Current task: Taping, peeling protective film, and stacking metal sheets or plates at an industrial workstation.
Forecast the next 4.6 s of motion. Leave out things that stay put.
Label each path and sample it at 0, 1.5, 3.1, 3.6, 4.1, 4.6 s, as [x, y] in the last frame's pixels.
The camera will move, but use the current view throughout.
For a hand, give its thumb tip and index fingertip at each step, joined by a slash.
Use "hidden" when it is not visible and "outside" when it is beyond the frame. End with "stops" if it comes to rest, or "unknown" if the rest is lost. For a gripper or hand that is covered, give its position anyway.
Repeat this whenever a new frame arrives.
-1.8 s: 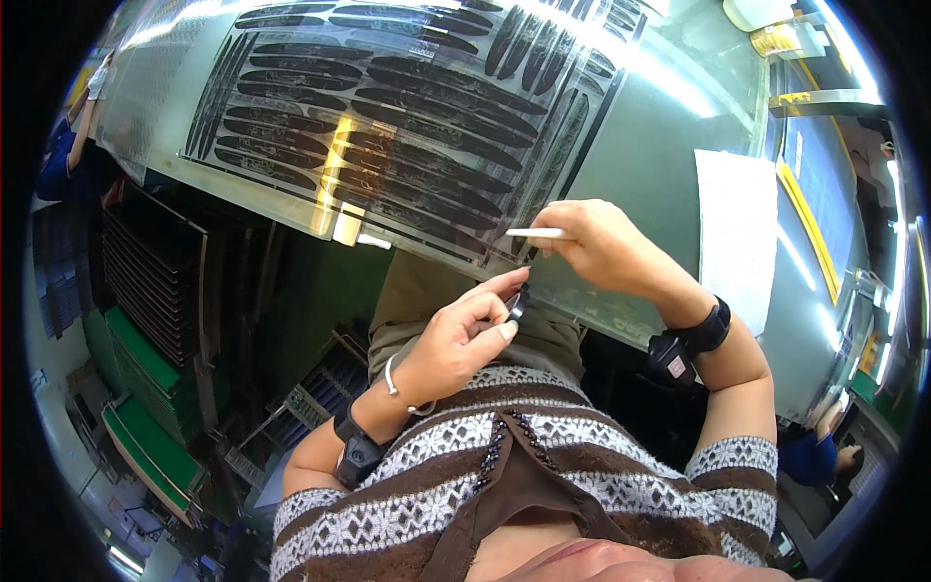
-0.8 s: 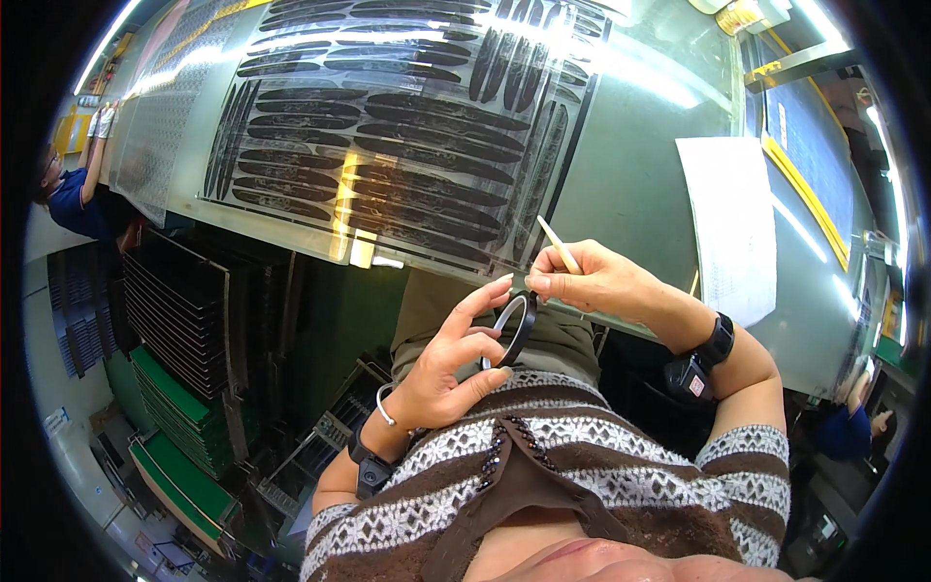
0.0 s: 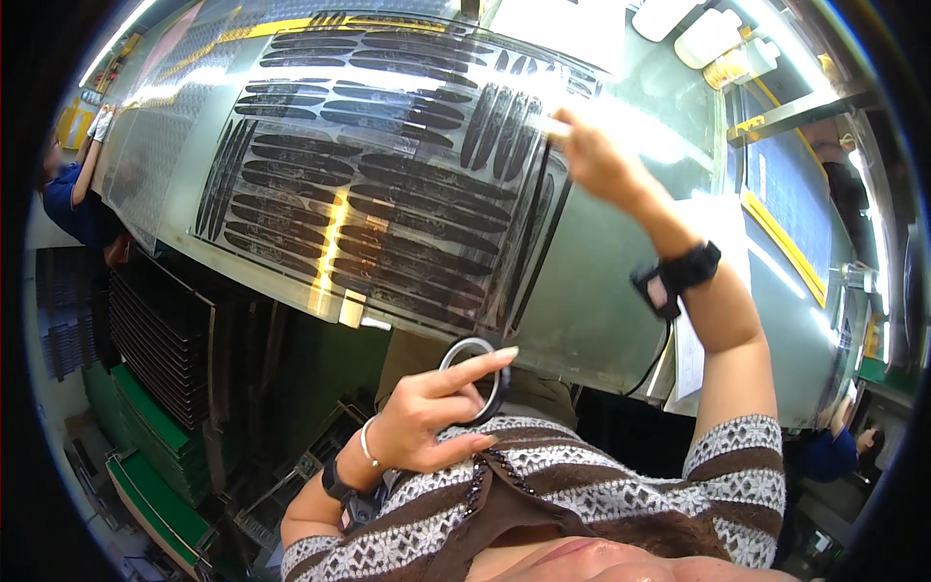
black tape roll: [473, 381] [472, 413] [473, 408] [473, 405] [468, 392] [470, 371]
white pen-shaped craft knife: [550, 127] [578, 74] hidden hidden [504, 258] [568, 303]
left hand: [492, 444]/[464, 427] [476, 448]/[483, 439] [473, 438]/[490, 427] [471, 435]/[487, 425] [474, 413]/[486, 409] [482, 395]/[487, 378]
right hand: [563, 146]/[558, 138] [576, 77]/[574, 59] [586, 72]/[599, 64] [588, 72]/[599, 62] [510, 278]/[524, 242] [536, 294]/[513, 309]

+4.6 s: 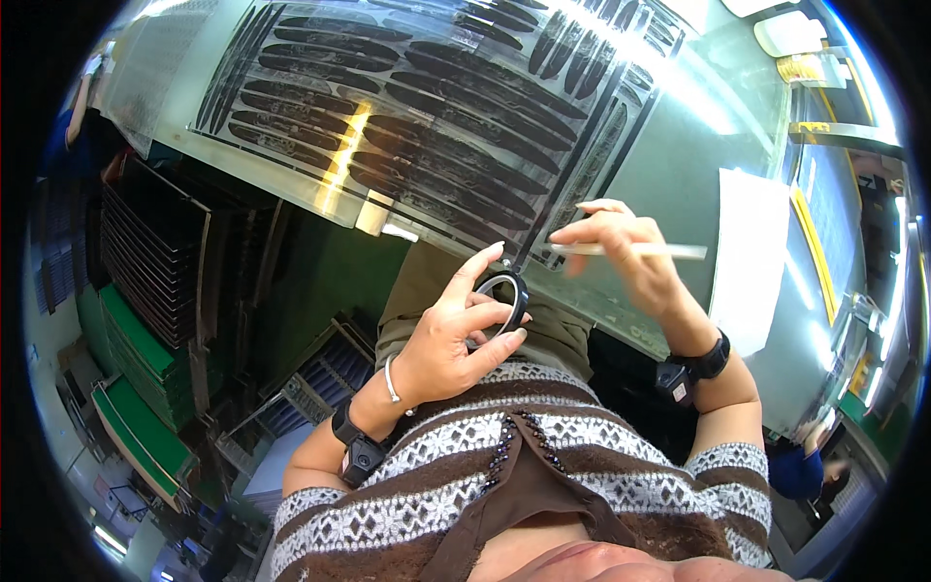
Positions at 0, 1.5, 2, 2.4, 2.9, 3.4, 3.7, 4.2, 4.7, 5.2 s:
black tape roll: [500, 306] [500, 316] [498, 307] [499, 264] [455, 245] [441, 213] [425, 213] [413, 216] [317, 227] [267, 206]
white pen-shaped craft knife: [628, 250] [536, 258] [539, 277] [655, 179] [681, 44] hidden hidden hidden hidden hidden
clear film sheet with black oval patterns: [433, 105] [433, 105] [433, 105] [433, 105] [428, 62] [409, 46] [424, 28] [410, 27] outside [320, 39]
left hand: [512, 335]/[519, 315] [522, 349]/[518, 326] [502, 346]/[519, 325] [527, 319]/[547, 270] [497, 300]/[503, 258] [477, 241]/[480, 182] [462, 238]/[472, 185] [454, 238]/[458, 185] [406, 224]/[337, 165] [339, 189]/[266, 149]
right hand: [599, 233]/[563, 243] [542, 254]/[542, 249] [548, 262]/[543, 243] [652, 164]/[643, 124] [689, 50]/[681, 35] [644, 3]/[634, 5] outside/[627, 4] outside unknown

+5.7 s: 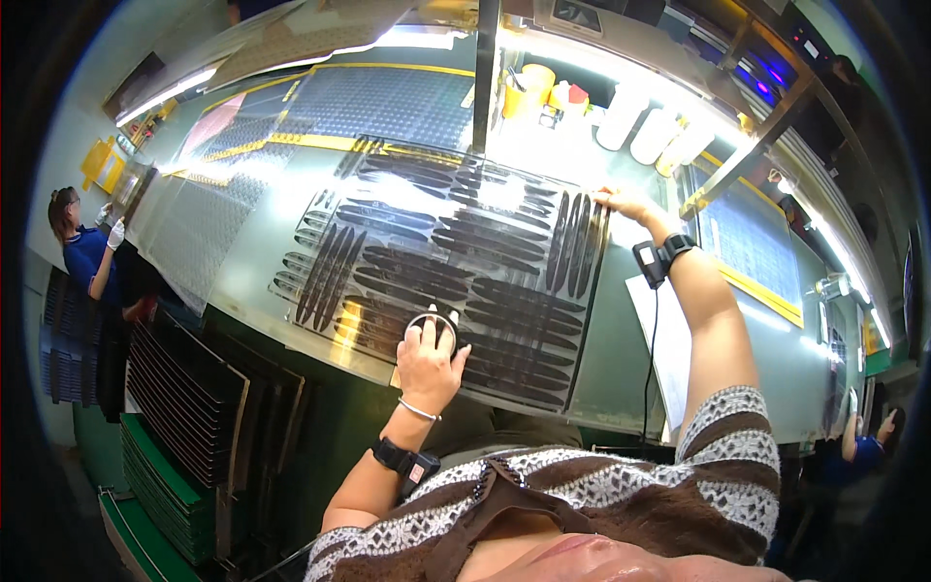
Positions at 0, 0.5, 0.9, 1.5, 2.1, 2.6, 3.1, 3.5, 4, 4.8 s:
black tape roll: [431, 335] [435, 321] [329, 304] [283, 9] [258, 336] [290, 322] [388, 344] [414, 361] [421, 357] [458, 369]
white pen-shaped craft knife: hidden hidden [550, 176] outside [546, 222] [509, 341] [513, 358] [537, 320] [527, 311] [507, 335]
clear film sheet with black oval patterns: [458, 269] [438, 262] [436, 288] [413, 227] [346, 250] [377, 253] [383, 250] [387, 260] [385, 261] [397, 257]
left hand: [462, 351]/[444, 323] [461, 345]/[452, 315] [369, 295]/[304, 266] [339, 48]/[288, 72] [264, 308]/[267, 310] [305, 301]/[292, 312] [437, 347]/[423, 320] [447, 371]/[451, 343] [448, 382]/[455, 364] [487, 399]/[474, 395]
right hand: [585, 197]/[586, 192] [558, 200]/[569, 189] [557, 181]/[562, 178] outside [532, 183]/[513, 170] [505, 345]/[474, 323] [500, 362]/[471, 336] [521, 330]/[510, 286] [521, 315]/[514, 282] [479, 348]/[486, 342]

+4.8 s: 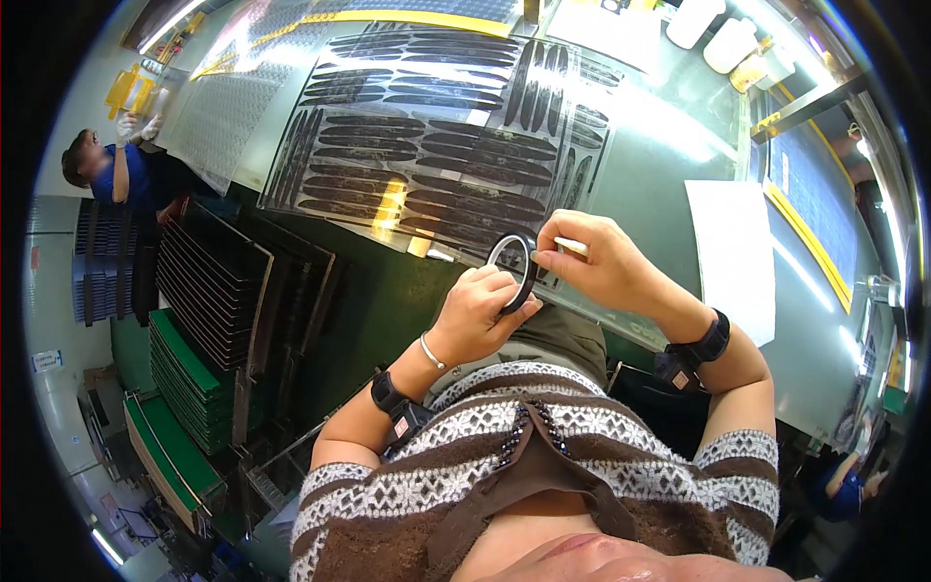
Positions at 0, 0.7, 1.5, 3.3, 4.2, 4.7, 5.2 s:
black tape roll: [511, 272] [537, 349] [545, 339] [538, 335] [535, 331] [536, 315] [537, 316]
white pen-shaped craft knife: [575, 247] [647, 81] [631, 76] hidden [574, 245] [613, 266] [611, 284]
left hand: [536, 312]/[522, 304] [541, 327]/[556, 323] [553, 342]/[561, 315] [549, 336]/[555, 313] [547, 323]/[550, 303] [545, 326]/[536, 337] [549, 335]/[541, 331]
right hand: [541, 256]/[550, 250] [643, 83]/[640, 77] [628, 74]/[631, 71] [644, 74]/[644, 64] [573, 252]/[589, 225] [587, 258]/[572, 271] [576, 289]/[570, 286]

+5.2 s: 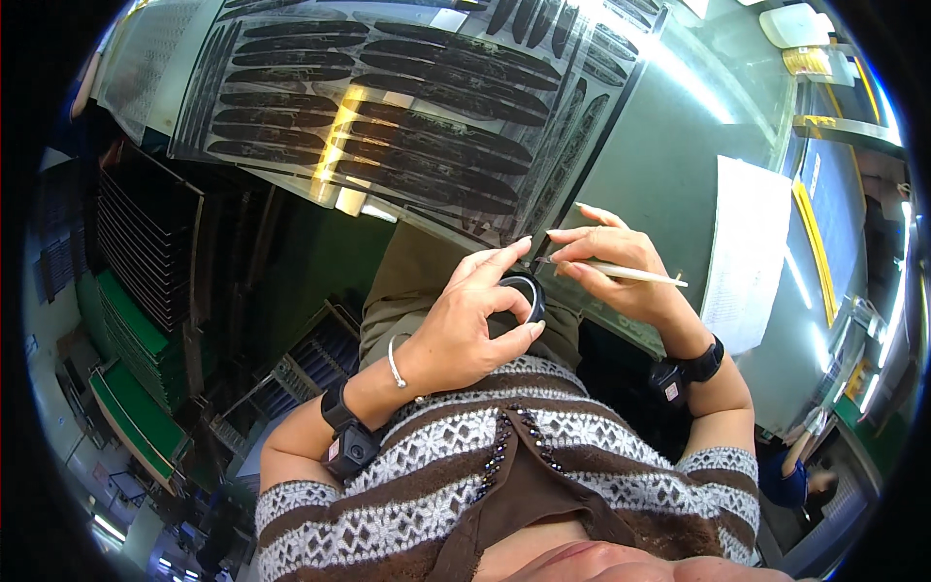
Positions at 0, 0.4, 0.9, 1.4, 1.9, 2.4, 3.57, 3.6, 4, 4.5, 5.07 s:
black tape roll: [516, 304] [519, 306] [517, 308] [519, 305] [541, 332] [514, 320] [502, 348] [500, 343] [508, 330] [505, 342] [502, 339]
white pen-shaped craft knife: [618, 271] [616, 274] [617, 274] [541, 250] [535, 241] [578, 228] outside outside outside outside hidden
left hand: [532, 333]/[520, 326] [535, 337]/[523, 329] [534, 339]/[523, 330] [540, 324]/[527, 332] [554, 367]/[538, 367] [517, 377]/[523, 367] [502, 316]/[532, 304] [500, 317]/[530, 303] [513, 315]/[536, 291] [516, 332]/[533, 298] [516, 315]/[534, 291]
right hand: [570, 270]/[563, 265] [570, 275]/[559, 270] [568, 279]/[556, 269] [556, 259]/[560, 248] [549, 251]/[555, 239] [557, 260]/[542, 272] outside outside outside outside outside

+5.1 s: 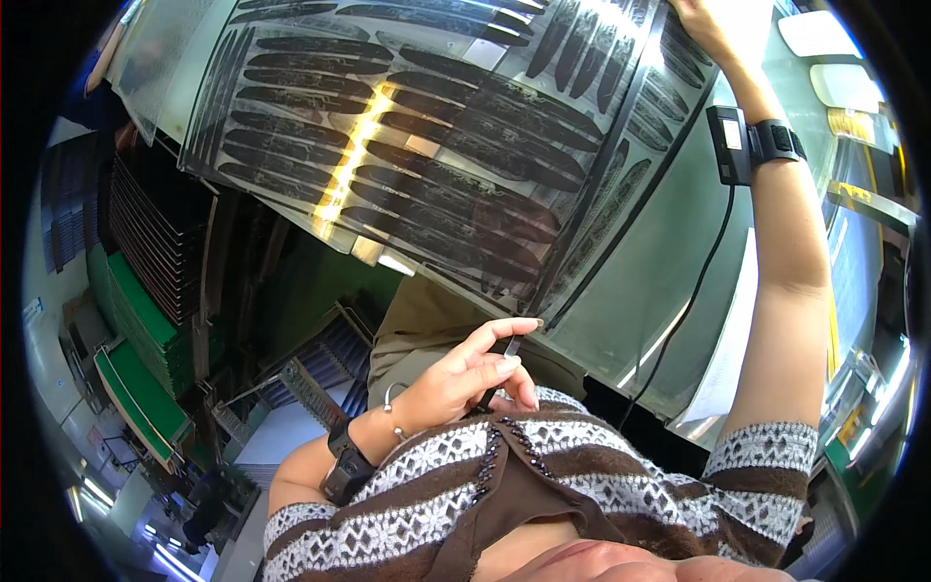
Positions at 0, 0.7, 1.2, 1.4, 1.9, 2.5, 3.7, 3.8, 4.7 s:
black tape roll: [499, 372] [495, 373] [493, 371] [492, 370] [488, 369] [490, 363] [501, 327] [502, 329] [494, 326]
white pen-shaped craft knife: hidden hidden hidden hidden hidden hidden [596, 288] [595, 288] [518, 259]
left hand: [512, 360]/[533, 325] [506, 347]/[532, 323] [500, 344]/[528, 320] [497, 343]/[525, 321] [493, 337]/[522, 320] [496, 330]/[524, 314] [525, 367]/[512, 344] [526, 368]/[515, 344] [530, 356]/[501, 353]
right hand: outside outside outside outside outside [618, 100]/[648, 63] [547, 290]/[538, 281] [546, 290]/[537, 283] [532, 271]/[536, 258]

